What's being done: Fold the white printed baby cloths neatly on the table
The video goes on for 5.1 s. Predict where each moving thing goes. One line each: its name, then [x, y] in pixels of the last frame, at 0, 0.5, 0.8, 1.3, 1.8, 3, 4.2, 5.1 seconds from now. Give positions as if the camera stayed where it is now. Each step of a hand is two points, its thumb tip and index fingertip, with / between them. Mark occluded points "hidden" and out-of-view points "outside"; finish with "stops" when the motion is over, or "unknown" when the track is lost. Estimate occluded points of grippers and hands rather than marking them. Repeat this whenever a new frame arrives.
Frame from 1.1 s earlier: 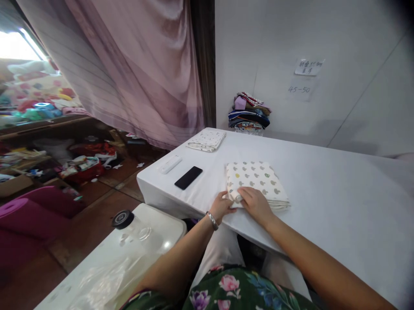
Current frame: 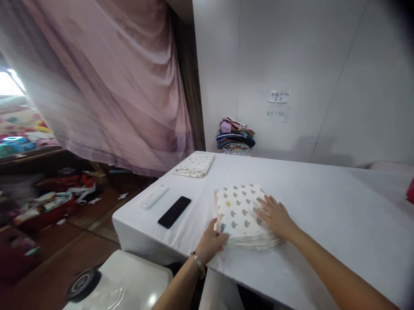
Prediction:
white baby cloth with gray mushroom print: [247, 213] [246, 214] [245, 214] [246, 213] [245, 200] [247, 194] stops
left hand: [229, 234]/[217, 220] [226, 233]/[213, 222] [226, 234]/[213, 222] [221, 227]/[212, 214] unknown
right hand: [257, 213]/[257, 203] [260, 194]/[263, 188] unknown

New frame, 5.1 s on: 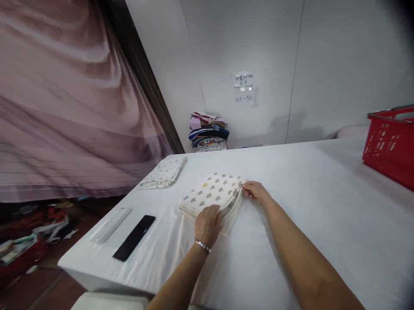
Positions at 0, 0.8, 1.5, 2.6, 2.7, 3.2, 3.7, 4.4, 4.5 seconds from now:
white baby cloth with gray mushroom print: [214, 195] [215, 196] [215, 197] [221, 197] stops
left hand: [219, 212]/[221, 207] [224, 220]/[227, 216] [222, 222]/[228, 213] [206, 237]/[209, 223] [193, 227]/[194, 217] [194, 219]/[192, 221] [201, 222]/[199, 223] stops
right hand: [241, 185]/[244, 187] [241, 191]/[243, 192] [242, 192]/[242, 193] [220, 208]/[220, 196] [218, 213]/[219, 202] [205, 221]/[209, 221] [206, 220]/[209, 222] [205, 219]/[206, 218] [205, 219]/[207, 218]

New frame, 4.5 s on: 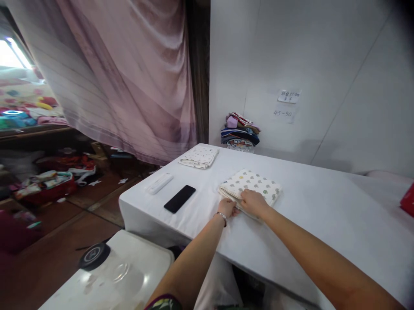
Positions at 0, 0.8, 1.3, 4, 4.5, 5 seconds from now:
left hand: [236, 203]/[236, 202] [233, 196]/[233, 197] [227, 189]/[226, 187] unknown

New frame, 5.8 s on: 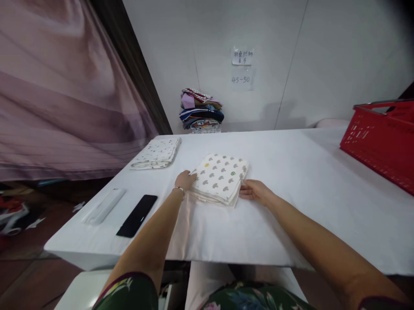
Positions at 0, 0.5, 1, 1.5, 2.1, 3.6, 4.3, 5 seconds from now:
left hand: [196, 174]/[193, 173] [230, 210]/[231, 199] [223, 200]/[228, 187] [220, 199]/[224, 186] [221, 209]/[232, 199] [184, 190]/[186, 182] [185, 190]/[184, 185] [204, 198]/[198, 198]
right hand: [243, 182]/[241, 184] [239, 204]/[237, 200] [242, 201]/[238, 194] [246, 170]/[245, 161] [252, 167]/[246, 164] [213, 189]/[211, 183] [212, 195]/[212, 199] [210, 195]/[212, 197]

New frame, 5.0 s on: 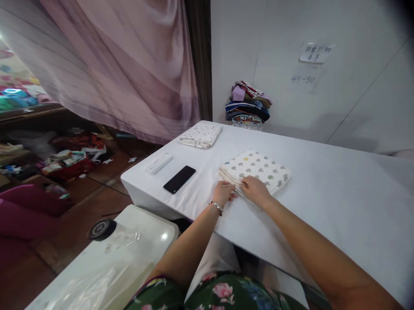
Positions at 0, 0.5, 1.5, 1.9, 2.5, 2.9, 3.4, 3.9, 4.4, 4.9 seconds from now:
left hand: [236, 185]/[229, 183] [235, 187]/[230, 183] [235, 187]/[230, 183] [234, 186]/[230, 183] [234, 186]/[230, 183] [234, 188]/[231, 185] [238, 186]/[235, 189] [236, 187]/[235, 190] [236, 185]/[232, 184] [237, 185]/[230, 181]
right hand: [243, 184]/[243, 187] [244, 183]/[242, 181] [242, 186]/[238, 186] [237, 189]/[237, 182] [244, 187]/[239, 186] [244, 187]/[236, 180] [244, 187]/[238, 184] [238, 190]/[236, 185] [241, 187]/[237, 182] [243, 186]/[238, 179]

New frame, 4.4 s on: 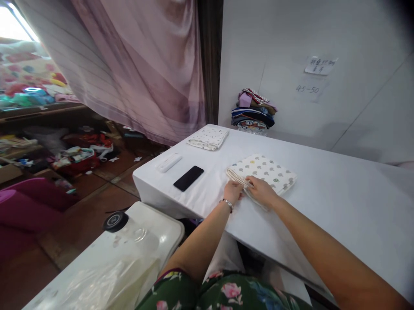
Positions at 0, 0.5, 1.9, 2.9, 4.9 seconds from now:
white baby cloth with gray mushroom print: [262, 177] [261, 177] [260, 177] [260, 174] [274, 186]
left hand: [244, 185]/[240, 184] [244, 185]/[237, 181] [231, 170]/[225, 161] unknown
right hand: [249, 187]/[245, 182] [251, 186]/[246, 180] [245, 192]/[240, 188] [251, 190]/[253, 181] [314, 207]/[315, 198]

